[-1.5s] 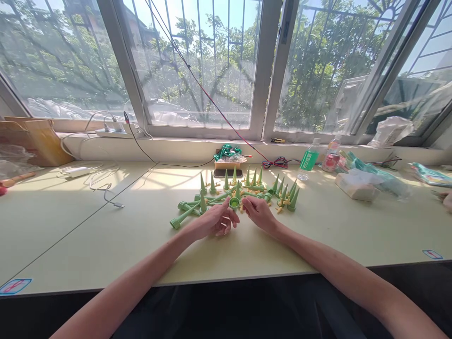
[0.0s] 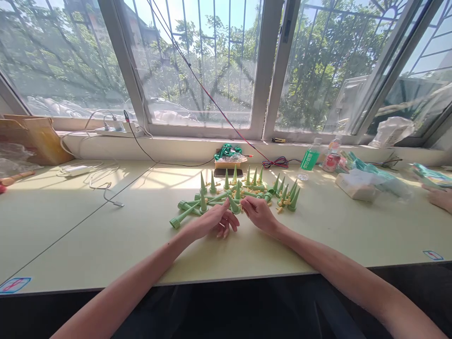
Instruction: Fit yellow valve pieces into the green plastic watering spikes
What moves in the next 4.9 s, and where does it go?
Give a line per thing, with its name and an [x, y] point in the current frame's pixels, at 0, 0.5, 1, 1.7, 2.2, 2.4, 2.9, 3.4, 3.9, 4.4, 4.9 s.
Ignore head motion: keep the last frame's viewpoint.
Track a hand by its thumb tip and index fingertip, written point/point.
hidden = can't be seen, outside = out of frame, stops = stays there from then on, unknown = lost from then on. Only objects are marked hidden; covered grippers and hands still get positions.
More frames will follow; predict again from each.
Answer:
green plastic watering spike: [234, 205] [237, 215] [238, 202] [235, 210] [235, 207] [235, 206] [236, 203] [232, 213] [234, 209] [234, 216] [234, 212]
left hand: [232, 198]/[238, 228] [242, 219]/[234, 225] [232, 196]/[234, 219] [237, 212]/[234, 223] [240, 218]/[233, 218] [239, 216]/[235, 214] [233, 197]/[234, 218] [236, 205]/[237, 214] [236, 201]/[236, 216] [238, 212]/[229, 218] [239, 212]/[234, 214]

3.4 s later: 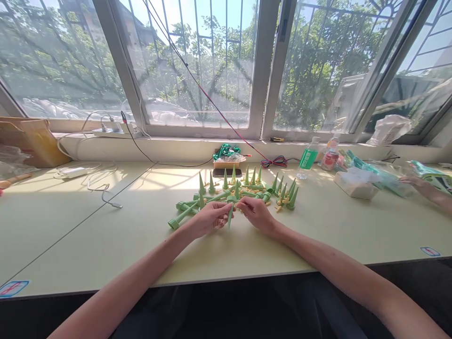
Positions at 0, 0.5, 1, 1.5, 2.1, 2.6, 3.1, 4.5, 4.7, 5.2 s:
green plastic watering spike: [231, 213] [233, 209] [233, 216] [233, 212] [234, 208] [235, 203] [234, 209] [236, 215] [236, 212] [234, 207]
left hand: [235, 204]/[236, 214] [234, 201]/[235, 216] [237, 212]/[227, 218] [237, 212]/[233, 214] [237, 212]/[238, 206] [231, 196]/[231, 215] [239, 215]/[234, 219] [238, 216]/[233, 207] [238, 214]/[233, 204] [230, 196]/[237, 226]

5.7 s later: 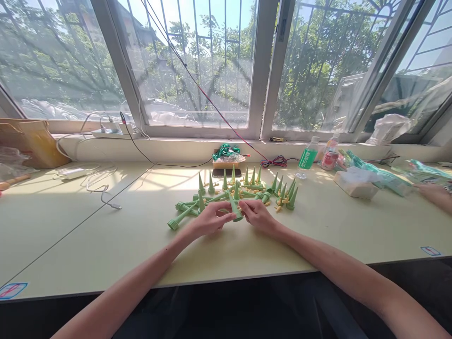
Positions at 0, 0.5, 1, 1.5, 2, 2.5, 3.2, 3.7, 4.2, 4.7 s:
green plastic watering spike: [236, 210] [238, 199] [234, 205] [236, 214] [237, 205] [232, 206] [234, 204] [234, 202] [234, 203] [235, 199]
left hand: [239, 215]/[237, 217] [232, 199]/[230, 208] [234, 201]/[234, 221] [239, 216]/[234, 209] [229, 195]/[233, 221] [229, 197]/[239, 223] [237, 212]/[235, 203] [239, 215]/[238, 209] [236, 214]/[238, 207] [233, 208]/[237, 200]

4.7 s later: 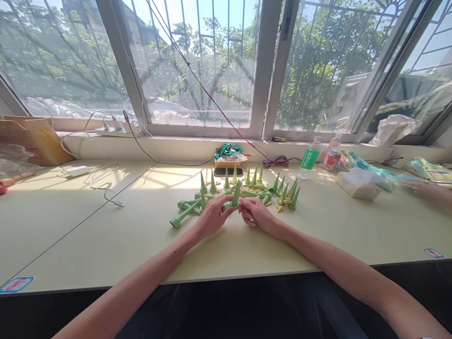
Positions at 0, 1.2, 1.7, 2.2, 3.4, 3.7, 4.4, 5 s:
green plastic watering spike: [236, 198] [235, 202] [235, 200] [235, 201] [234, 208] stops
left hand: [235, 207]/[238, 200] [238, 210]/[237, 218] [239, 211]/[239, 215] [240, 212]/[240, 210] [242, 217]/[239, 217] [242, 217]/[240, 217] [243, 213]/[241, 216] [242, 214]/[244, 214]
right hand: [240, 198]/[242, 213] [238, 208]/[243, 219] [237, 206]/[245, 218] [239, 201]/[242, 216] [234, 205]/[243, 221] stops

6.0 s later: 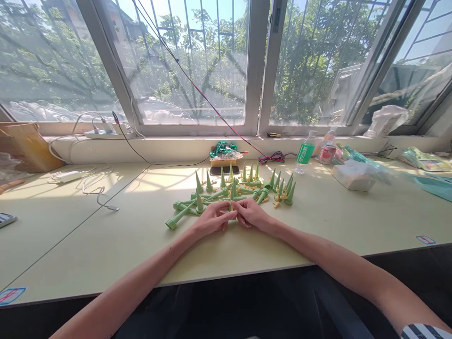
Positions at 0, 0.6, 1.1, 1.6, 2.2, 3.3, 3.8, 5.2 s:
yellow valve piece: hidden hidden [235, 209] [235, 208] [238, 201] [248, 185] [254, 185] hidden
left hand: [238, 212]/[240, 212] [238, 216]/[237, 214] [237, 214]/[234, 209] [237, 213]/[235, 208] [238, 218]/[234, 209] [221, 193]/[219, 205] [216, 193]/[220, 198] [231, 205]/[229, 203]
right hand: [230, 204]/[238, 218] [229, 205]/[240, 218] [232, 198]/[240, 214] [234, 197]/[237, 212] [236, 194]/[238, 209] [248, 184]/[255, 196] [253, 187]/[256, 193] unknown

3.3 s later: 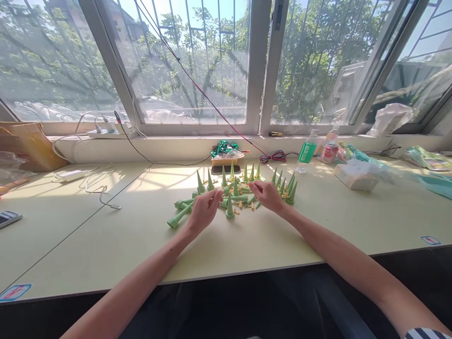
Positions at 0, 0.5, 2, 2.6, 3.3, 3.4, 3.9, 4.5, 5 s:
yellow valve piece: hidden hidden hidden [259, 195] [241, 198] [238, 202] [236, 204] stops
left hand: [222, 192]/[221, 203] [217, 192]/[221, 197] [232, 204]/[230, 202] [222, 193]/[223, 198] [234, 206]/[232, 207] [234, 204]/[231, 206] [235, 202]/[227, 206] [234, 204]/[228, 209] [234, 205]/[228, 209]

